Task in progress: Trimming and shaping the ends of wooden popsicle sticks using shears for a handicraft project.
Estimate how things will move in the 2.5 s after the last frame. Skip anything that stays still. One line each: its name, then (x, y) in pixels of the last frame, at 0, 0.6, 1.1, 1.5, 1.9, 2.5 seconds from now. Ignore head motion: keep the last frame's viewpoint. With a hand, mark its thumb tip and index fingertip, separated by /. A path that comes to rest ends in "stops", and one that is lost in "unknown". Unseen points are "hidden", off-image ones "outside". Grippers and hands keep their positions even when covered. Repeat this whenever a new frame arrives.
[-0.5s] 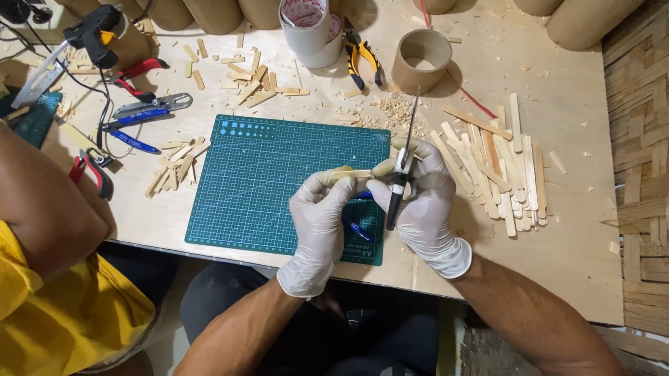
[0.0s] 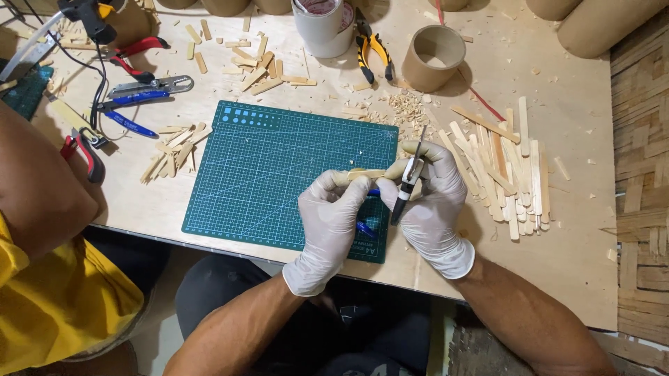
short wooden popsicle stick: (368, 173) (376, 180) (381, 176) (371, 191) (377, 187) (365, 196)
black and white shears: (412, 175) (402, 177) (426, 154) (399, 177) (386, 164) (386, 168)
left hand: (373, 175)/(368, 180) (382, 182)/(376, 177) (380, 190)/(375, 173) (377, 191)/(368, 173) (385, 192)/(374, 178) (367, 179)/(362, 177)
right hand: (371, 179)/(405, 144) (382, 180)/(401, 148) (384, 174)/(407, 135) (368, 212)/(370, 161) (370, 190)/(378, 154) (381, 171)/(380, 159)

